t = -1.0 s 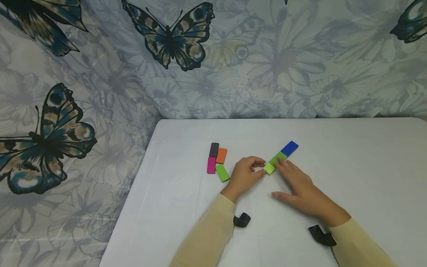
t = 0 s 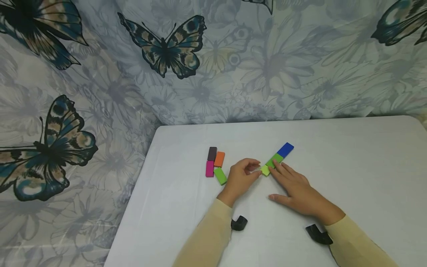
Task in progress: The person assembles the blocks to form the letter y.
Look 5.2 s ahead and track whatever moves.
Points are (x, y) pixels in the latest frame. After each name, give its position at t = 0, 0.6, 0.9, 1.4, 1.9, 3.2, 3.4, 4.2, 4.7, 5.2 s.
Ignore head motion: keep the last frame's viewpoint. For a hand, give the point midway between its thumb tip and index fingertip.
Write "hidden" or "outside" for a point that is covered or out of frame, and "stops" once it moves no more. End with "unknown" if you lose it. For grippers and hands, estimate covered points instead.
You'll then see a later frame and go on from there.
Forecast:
green rectangular block: (220, 177) (220, 177) (220, 177) (220, 177) (221, 175) (221, 175) (221, 173) (216, 164) (217, 162) (223, 162)
left hand: (267, 168) (238, 156) (224, 157) (222, 165) (228, 170) (230, 176) (230, 174) (224, 164) (225, 162) (232, 161)

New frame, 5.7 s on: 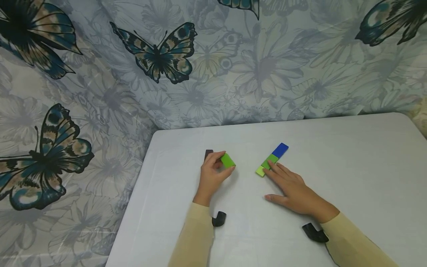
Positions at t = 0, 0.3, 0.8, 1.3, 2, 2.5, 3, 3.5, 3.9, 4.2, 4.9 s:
green rectangular block: (228, 161) (231, 159) (234, 159) (238, 158) (242, 157) (243, 159) (246, 159) (248, 159) (250, 159) stops
left hand: (235, 160) (238, 159) (242, 158) (246, 156) (251, 156) (245, 156) (249, 156) (250, 157) (252, 156) (254, 156) (256, 158)

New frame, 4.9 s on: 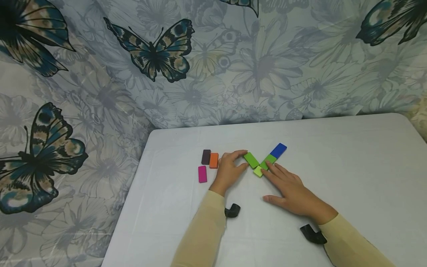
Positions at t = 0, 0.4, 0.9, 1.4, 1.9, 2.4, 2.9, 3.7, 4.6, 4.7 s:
left hand: (254, 158) (254, 158) (253, 157) (251, 155) (248, 151) (235, 147) (213, 147) (206, 161) (211, 173) (210, 173)

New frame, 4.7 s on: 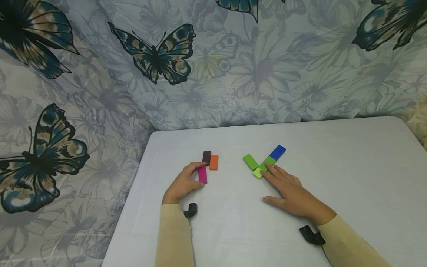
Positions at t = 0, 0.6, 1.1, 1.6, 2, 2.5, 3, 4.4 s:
magenta rectangular block: (202, 175) (201, 171) (197, 165) (197, 163) (200, 160) (207, 158) (212, 155) (230, 147)
left hand: (210, 175) (208, 171) (203, 166) (203, 163) (207, 161) (213, 159) (218, 154) (237, 147)

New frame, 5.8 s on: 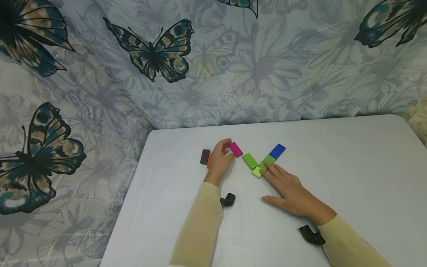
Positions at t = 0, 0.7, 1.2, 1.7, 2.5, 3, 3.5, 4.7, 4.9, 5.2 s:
left hand: (238, 146) (241, 146) (242, 146) (243, 146) (244, 146) (243, 144) (242, 143) (207, 151) (206, 152) (208, 154)

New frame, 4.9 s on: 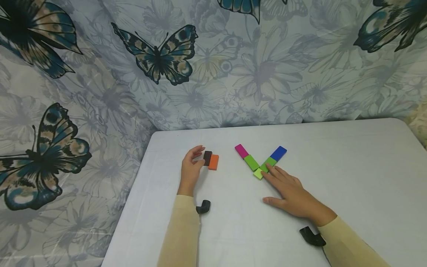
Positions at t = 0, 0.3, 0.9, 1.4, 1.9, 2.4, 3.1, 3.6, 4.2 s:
dark brown rectangular block: (207, 158) (207, 158) (206, 159) (205, 158) (205, 157) (205, 158) (203, 156) (210, 155) (224, 160)
left hand: (208, 153) (210, 156) (214, 158) (212, 158) (210, 157) (211, 158) (210, 156) (216, 155) (230, 160)

